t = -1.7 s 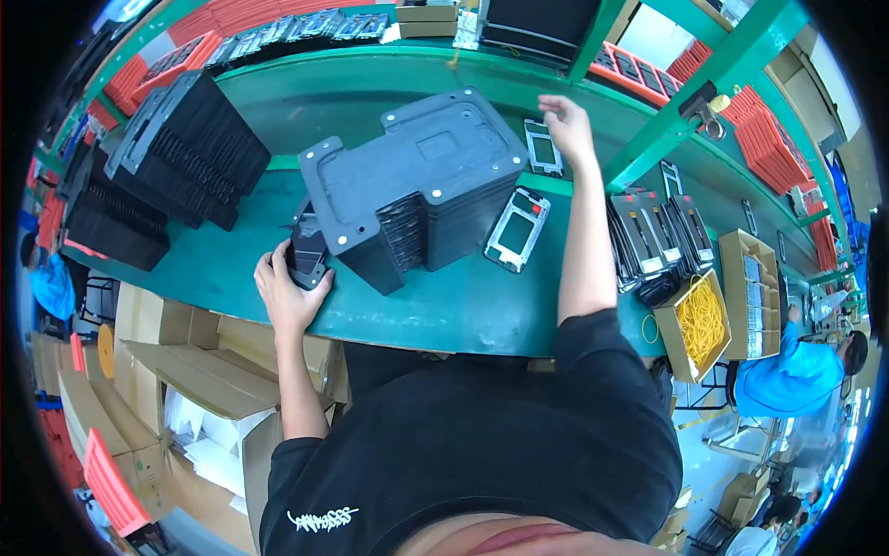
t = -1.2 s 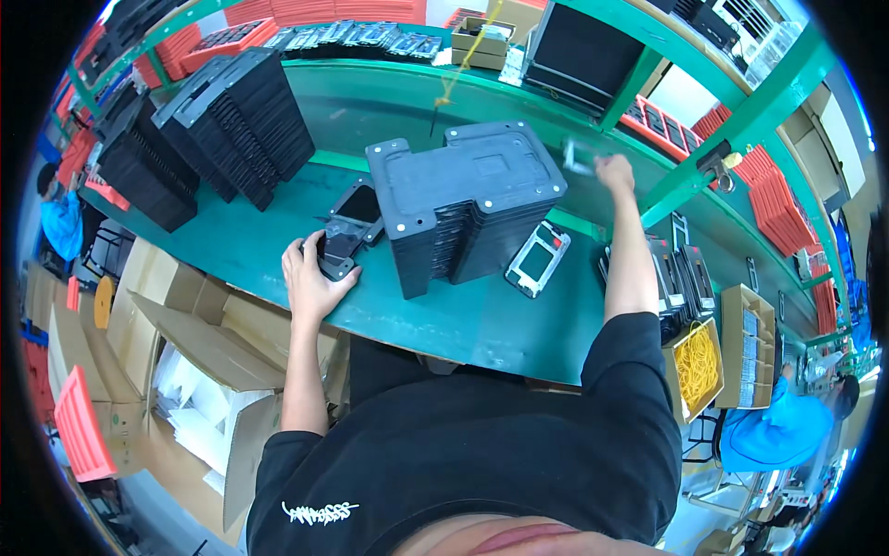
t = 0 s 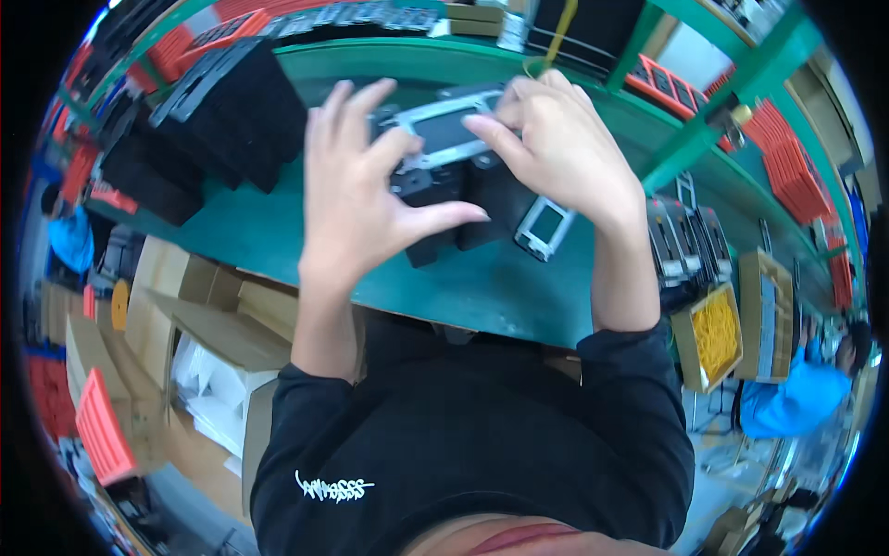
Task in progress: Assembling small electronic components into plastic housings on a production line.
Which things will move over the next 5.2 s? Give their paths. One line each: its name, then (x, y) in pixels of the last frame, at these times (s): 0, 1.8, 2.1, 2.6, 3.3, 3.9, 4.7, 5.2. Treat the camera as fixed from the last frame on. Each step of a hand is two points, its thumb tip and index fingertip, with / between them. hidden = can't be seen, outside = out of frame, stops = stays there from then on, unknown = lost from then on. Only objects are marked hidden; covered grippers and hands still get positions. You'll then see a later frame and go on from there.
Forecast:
thin pick tool on yellow elastic cord: (521, 78) (521, 78) (521, 78) (521, 78) (521, 78) (521, 78) (521, 78) (492, 171)
black plastic fixture tray: (442, 146) (442, 146) (442, 146) (442, 146) (442, 146) (442, 146) (465, 137) (452, 140)
silver phone mid-frame: (447, 129) (465, 125) (465, 125) (465, 125) hidden hidden hidden hidden
black phone screen panel: hidden (510, 282) (467, 215) (459, 79) (481, 111) (476, 122) (464, 132) (450, 134)
left hand: (462, 216)/(413, 147) (492, 306)/(514, 288) (409, 234)/(493, 217) (384, 132)/(387, 70) (474, 146)/(457, 58) (464, 146)/(445, 59) (382, 165)/(396, 128) (387, 166)/(400, 125)
right hand: (493, 121)/(509, 115) (574, 171)/(582, 166) (556, 215)/(546, 167) (545, 174)/(527, 138) (539, 110)/(528, 78) (526, 122)/(519, 79) (520, 94)/(518, 79) (487, 184)/(491, 171)

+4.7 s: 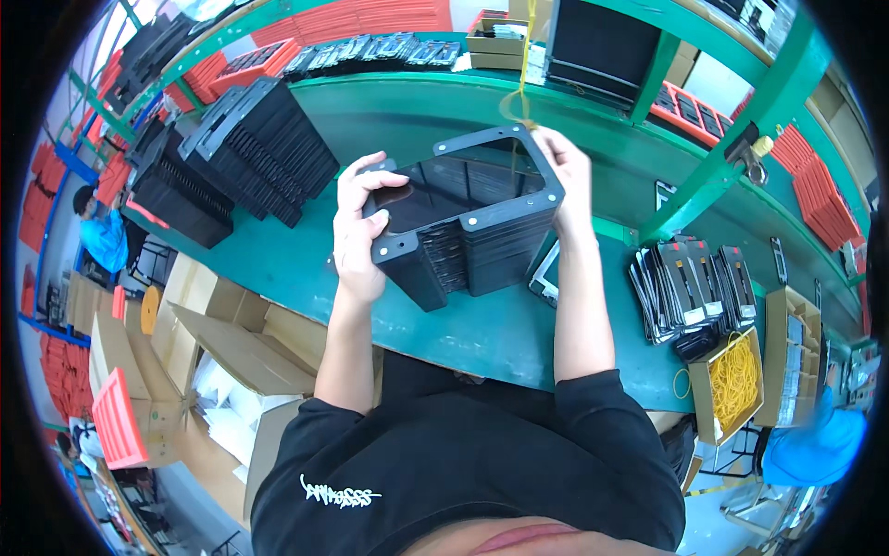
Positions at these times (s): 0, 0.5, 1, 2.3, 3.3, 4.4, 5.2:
thin pick tool on yellow elastic cord: (528, 125) (482, 233) (491, 236) hidden (526, 133) stops
black plastic fixture tray: (465, 190) (446, 196) (444, 179) (366, 249) (354, 271) stops
silver phone mid-frame: (547, 274) hidden hidden (571, 260) (452, 187) (459, 191) (459, 191)
black phone screen panel: (465, 185) (451, 187) (452, 169) (370, 242) hidden (356, 253) (356, 253)
left hand: (378, 222)/(398, 180) (382, 223)/(403, 177) (407, 225)/(402, 168) (372, 282)/(342, 247) (428, 278)/(362, 159) (490, 393)/(514, 352) (488, 389)/(497, 338)
right hand: (532, 137)/(531, 120) (479, 245)/(483, 232) (466, 236)/(486, 233) (586, 252)/(596, 247) (485, 165)/(511, 166) (672, 310)/(680, 296) (548, 293)/(556, 296)

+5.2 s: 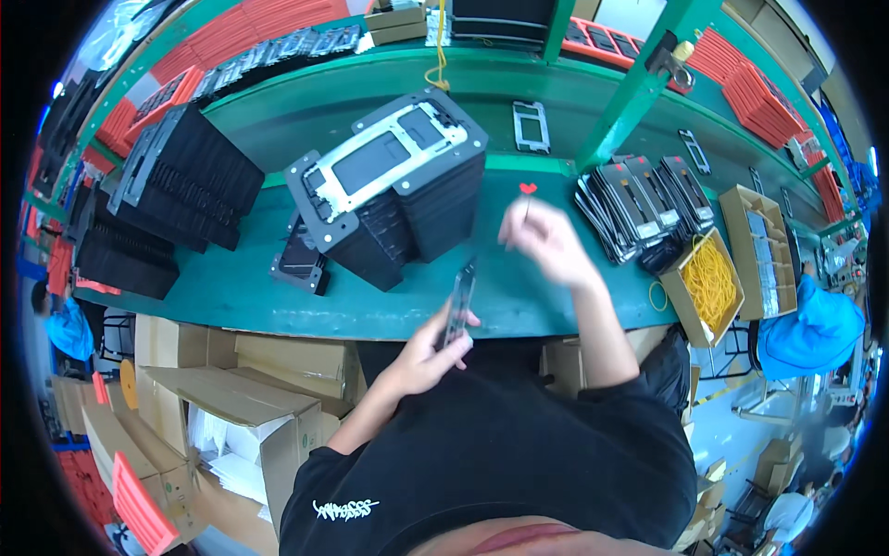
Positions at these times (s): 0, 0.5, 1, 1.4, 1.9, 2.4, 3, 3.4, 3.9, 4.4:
thin pick tool on yellow elastic cord: (442, 86) (442, 86) (442, 86) (442, 86) (442, 86) (442, 86) (442, 86) (442, 86) (442, 86) (554, 121)
black phone screen panel: (457, 306) (420, 270) (296, 175) (380, 145) (409, 125) (399, 140) (397, 145) (393, 153) stops
left hand: (471, 348)/(465, 295) (377, 294)/(439, 260) (264, 293)/(312, 189) (368, 188)/(331, 108) (404, 159)/(375, 82) (394, 181)/(362, 94) (392, 184)/(359, 106) (348, 196)/(316, 120) (332, 206)/(324, 159) (329, 206)/(329, 168)
right hand: (505, 237)/(513, 239) (499, 179)/(486, 155) (527, 108)/(491, 104) (495, 105)/(476, 141) (473, 98)/(448, 117) (454, 126)/(439, 113) (451, 124)/(436, 109) (455, 123)/(435, 106) (465, 93)/(459, 84) (511, 120)/(498, 113)

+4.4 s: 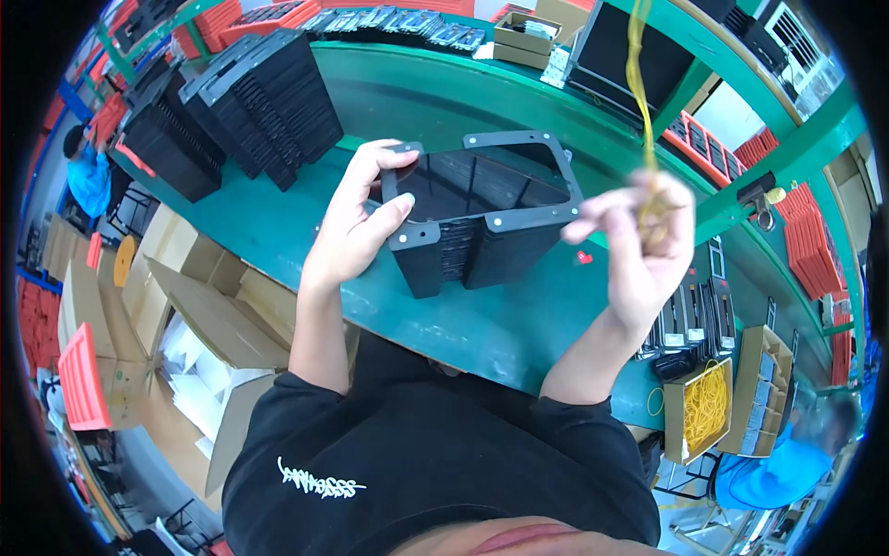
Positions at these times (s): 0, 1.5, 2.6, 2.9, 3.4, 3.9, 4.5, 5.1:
thin pick tool on yellow elastic cord: (650, 222) (552, 139) stops
black plastic fixture tray: (482, 190) (348, 217) (352, 216) (360, 215) (368, 205) (357, 207) (364, 234) (364, 234)
silver phone mid-frame: hidden hidden (559, 163) (640, 139) (475, 179) (468, 185) (490, 183) (490, 183)
black phone screen panel: (481, 185) (347, 210) (346, 217) (356, 214) (376, 192) (379, 190) (368, 203) (353, 219)
left hand: (403, 202)/(417, 165) (349, 246)/(324, 204) (347, 258)/(318, 230) (356, 259)/(328, 221) (380, 225)/(374, 175) (397, 230)/(392, 182) (396, 220)/(403, 180) (411, 316)/(422, 324)
right hand: (615, 206)/(608, 195) (611, 186)/(610, 158) (568, 163)/(572, 166) (649, 151)/(652, 155) (516, 168)/(531, 168) (488, 175)/(517, 187) (626, 215)/(624, 218) (665, 322)/(676, 311)

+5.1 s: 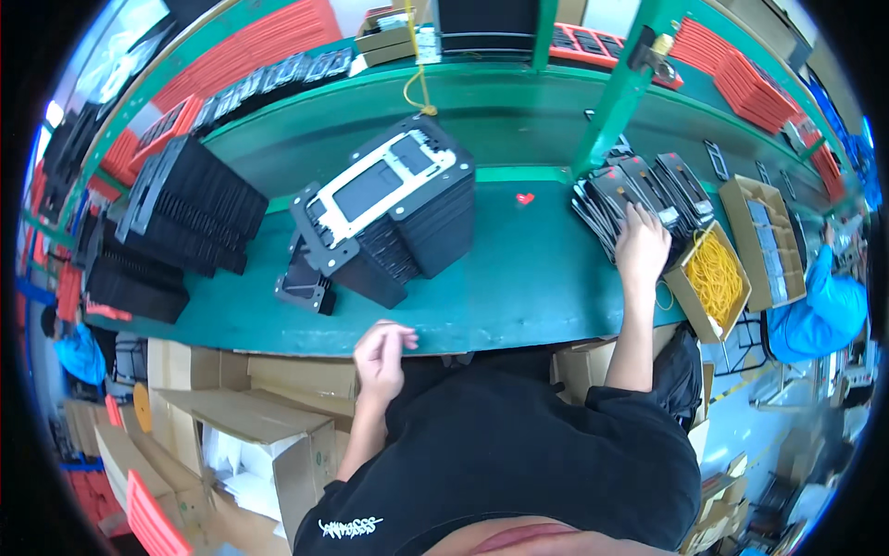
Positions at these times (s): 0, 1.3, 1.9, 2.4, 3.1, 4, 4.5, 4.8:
black phone screen panel: hidden (466, 277) (438, 299) (356, 265) (342, 182) (384, 168) (380, 175) (378, 187)
left hand: (389, 329)/(403, 332) (497, 329)/(475, 258) (441, 338)/(446, 286) (308, 310)/(393, 259) (328, 217)/(296, 153) (386, 207)/(343, 131) (382, 215)/(341, 140) (316, 210)/(270, 150)
right hand: (631, 219)/(635, 203) (480, 318)/(480, 311) (503, 205)/(511, 212) (440, 273)/(386, 228) (499, 84)/(482, 85) (432, 147)/(428, 150) (435, 148)/(422, 132) (436, 153)/(422, 136)

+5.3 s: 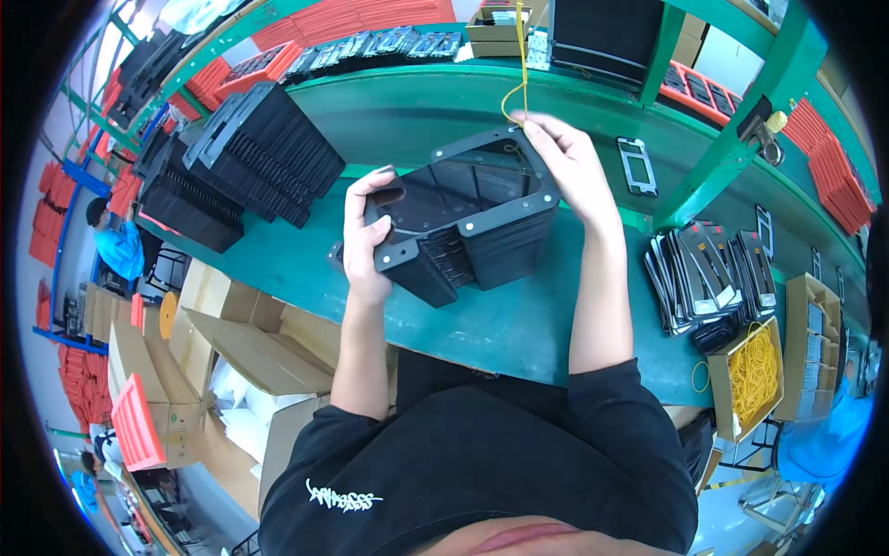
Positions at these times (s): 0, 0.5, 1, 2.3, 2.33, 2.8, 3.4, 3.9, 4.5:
thin pick tool on yellow elastic cord: (525, 122) (474, 259) (485, 295) (485, 62) (485, 62) (485, 62) (485, 62) hidden hidden
black plastic fixture tray: (463, 197) (456, 197) (452, 196) (359, 244) (359, 246) (365, 241) (371, 235) (376, 235) (353, 232)
silver phone mid-frame: (636, 167) (636, 167) (636, 167) (603, 147) (603, 147) (551, 150) (625, 97) (452, 194) (446, 197)
black phone screen panel: (460, 192) (455, 191) (453, 190) (357, 247) (357, 250) (362, 241) (370, 233) (374, 231) (350, 226)
left hand: (377, 220)/(392, 179) (385, 224)/(405, 190) (426, 269)/(405, 189) (374, 277)/(343, 243) (374, 277)/(343, 244) (376, 278)/(345, 244) (376, 277)/(345, 243) (382, 275)/(349, 241) (409, 280)/(361, 215)
right hand: (525, 125)/(513, 120) (478, 274)/(472, 268) (484, 310)/(485, 301) (595, 150)/(605, 144) (593, 153)/(603, 146) (557, 155)/(564, 150) (649, 120)/(659, 121) (487, 187)/(505, 188) (464, 192)/(493, 193)

